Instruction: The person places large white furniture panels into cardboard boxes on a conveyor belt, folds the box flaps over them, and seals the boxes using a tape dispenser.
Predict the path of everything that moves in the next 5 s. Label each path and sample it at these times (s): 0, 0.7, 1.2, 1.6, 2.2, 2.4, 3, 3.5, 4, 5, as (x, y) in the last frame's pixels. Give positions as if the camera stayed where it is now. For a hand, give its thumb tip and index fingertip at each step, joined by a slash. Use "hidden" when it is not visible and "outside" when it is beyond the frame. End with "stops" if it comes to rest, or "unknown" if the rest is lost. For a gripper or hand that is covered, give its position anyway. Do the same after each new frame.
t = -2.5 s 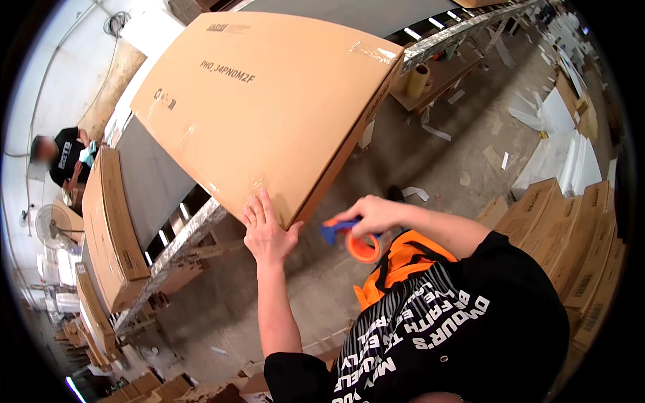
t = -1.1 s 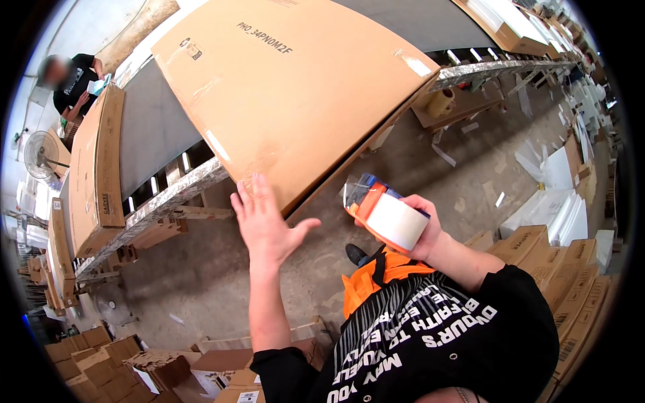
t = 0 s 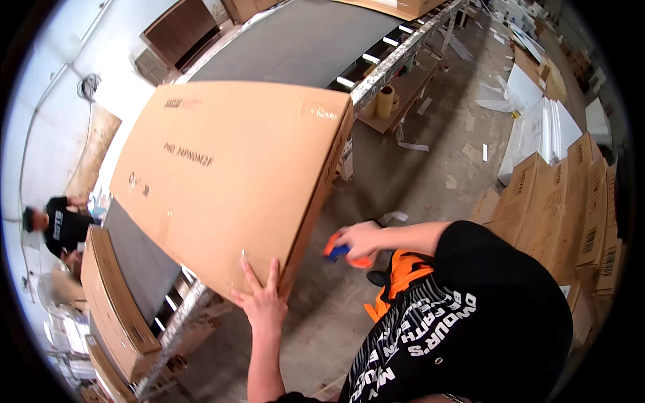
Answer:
orange and blue tape dispenser: (346, 250) (359, 205) (323, 204) (269, 330) (239, 342) (291, 338) (271, 350) (217, 326) (335, 292) (321, 230)
large flat cardboard box: (232, 179) (226, 177) (244, 156) (227, 204) (227, 240) (229, 244) (236, 247) (241, 236) (226, 216) (238, 142)
left hand: (280, 296)/(274, 263) (272, 312)/(260, 283) (339, 162)/(333, 156) (290, 275)/(287, 262) (246, 321)/(271, 305) (249, 326)/(257, 292) (242, 325)/(246, 300) (235, 327)/(254, 322) (305, 183)/(319, 156) (314, 169)/(300, 160)
right hand: (350, 259)/(339, 249) (364, 205)/(350, 188) (331, 204)/(330, 183) (274, 338)/(280, 312) (240, 355)/(243, 343) (292, 341)/(296, 318) (270, 354)/(268, 333) (218, 339)/(220, 331) (334, 304)/(337, 281) (338, 226)/(327, 230)

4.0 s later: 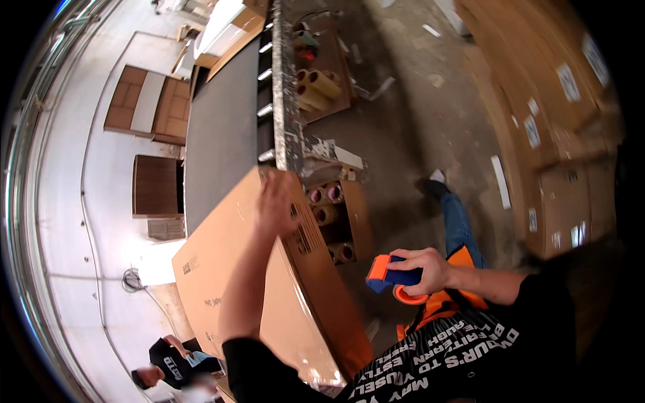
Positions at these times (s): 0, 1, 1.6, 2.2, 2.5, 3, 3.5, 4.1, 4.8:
orange and blue tape dispenser: (396, 277) (336, 249) (325, 229) (264, 210) (259, 228) (165, 186) (231, 187) (205, 163) (206, 290)
large flat cardboard box: (264, 287) (224, 232) (223, 233) (234, 300) (231, 294) (214, 262) (212, 282) (224, 274) (269, 271)
left hand: (299, 212)/(288, 184) (291, 197)/(280, 201) (290, 200)/(282, 205) (268, 283)/(244, 300) (304, 357)/(299, 363) (321, 207)/(315, 210) (307, 402)/(319, 395) (311, 385)/(316, 379) (359, 346)/(370, 328)
right hand: (405, 288)/(390, 266) (337, 225)/(337, 235) (336, 218)/(330, 226) (308, 212)/(286, 189) (296, 233)/(281, 204) (185, 181)/(183, 182) (268, 173)/(258, 166) (230, 149)/(225, 145) (216, 287)/(216, 280)

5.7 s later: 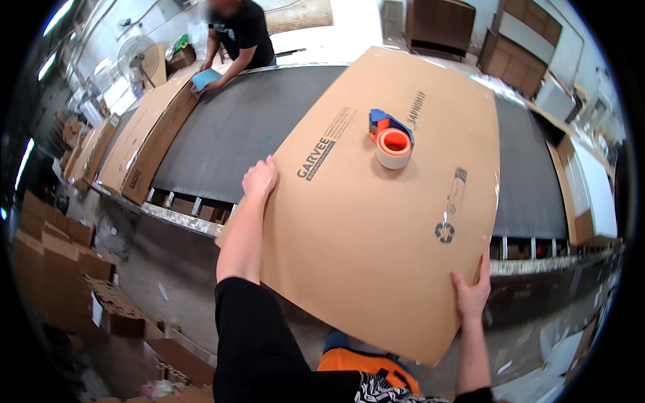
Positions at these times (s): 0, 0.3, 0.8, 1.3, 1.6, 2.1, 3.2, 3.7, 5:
orange and blue tape dispenser: (391, 140) (391, 140) (391, 140) (391, 140) (391, 140) (406, 184) (474, 293) (376, 279) (491, 255)
large flat cardboard box: (373, 196) (414, 218) (395, 198) (425, 200) (406, 191) (397, 186) (394, 185) (382, 177) (388, 182)
left hand: (270, 157)/(262, 169) (303, 243)/(279, 252) (392, 294)/(407, 252) (424, 292)/(444, 253) (430, 288)/(449, 254) (435, 281)/(446, 249) (410, 280)/(434, 245) (287, 292)/(290, 249) (465, 268)/(464, 233)
right hand: (454, 276)/(483, 252) (491, 318)/(512, 255) (492, 295)/(509, 294) (516, 260)/(509, 270) (448, 216)/(463, 183) (422, 178)/(429, 166) (449, 302)/(453, 295) (360, 314)/(371, 285) (499, 258)/(491, 248)

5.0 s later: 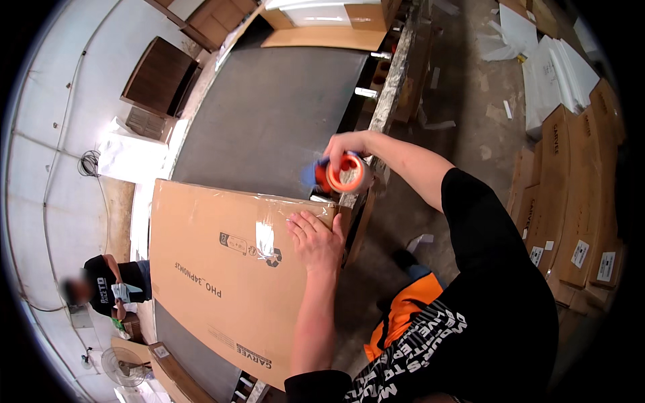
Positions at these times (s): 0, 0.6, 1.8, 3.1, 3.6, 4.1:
orange and blue tape dispenser: (339, 173) (338, 299) (293, 394) (270, 393) (385, 335) (305, 221)
large flat cardboard box: (237, 272) (242, 282) (248, 317) (252, 303) (241, 300) (238, 289)
left hand: (338, 214)/(300, 209) (341, 239)/(334, 235) (292, 382)/(301, 376) (285, 393)/(299, 387) (317, 245)/(307, 215) (309, 247)/(269, 227)
right hand: (340, 172)/(328, 175) (347, 301)/(342, 270) (295, 398)/(288, 383) (276, 399)/(270, 391) (384, 339)/(388, 320) (299, 219)/(288, 214)

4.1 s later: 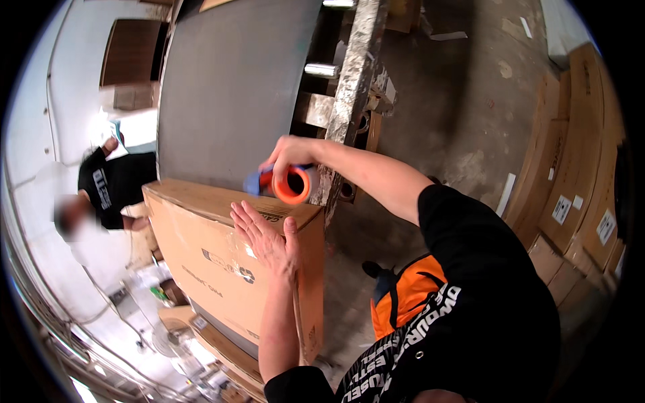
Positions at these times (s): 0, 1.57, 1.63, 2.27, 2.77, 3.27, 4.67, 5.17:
orange and blue tape dispenser: (284, 182) (532, 114) (558, 113) (547, 108) outside hidden hidden hidden
large flat cardboard box: (237, 262) (200, 217) (160, 190) stops
left hand: (290, 217)/(241, 203) (279, 208)/(277, 216) (275, 172)/(271, 182) outside outside outside/(258, 19) outside/(274, 29) outside
right hand: (278, 181)/(268, 174) (522, 125)/(527, 109) (546, 121)/(554, 106) (538, 116)/(543, 118) outside unknown

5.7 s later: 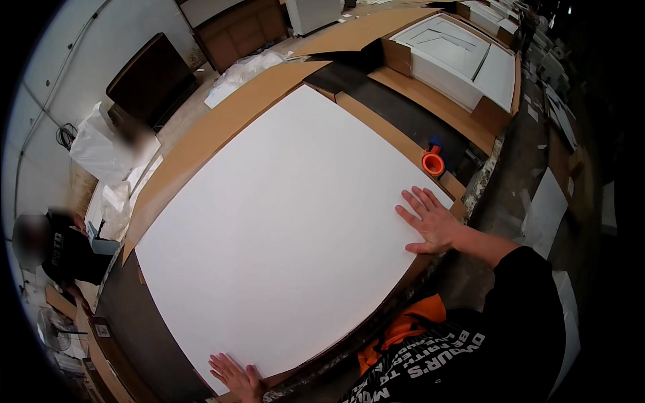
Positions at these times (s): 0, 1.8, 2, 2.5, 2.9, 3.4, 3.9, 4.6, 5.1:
orange and blue tape dispenser: (433, 160) (433, 160) (433, 160) (433, 160) (426, 163) (417, 166) (409, 169) (484, 200) (383, 299)
large flat cardboard box: (287, 232) (246, 222) (278, 239) (306, 290) (301, 278) (352, 235) (382, 200) (302, 265) (260, 285)
left hand: (252, 364)/(220, 354) (312, 318)/(279, 310) (296, 316)/(265, 304) (309, 381)/(259, 367) (326, 331)/(312, 297) (328, 330)/(314, 291) (340, 325)/(333, 284) (346, 315)/(342, 276) (346, 305)/(343, 267)
right hand: (407, 248)/(400, 206) (379, 123)/(380, 123) (410, 253)/(404, 233) (383, 278)/(377, 258) (378, 290)/(383, 280) (378, 264)/(381, 261) (396, 175)/(401, 178) (476, 200)/(477, 180) (389, 277)/(392, 263)

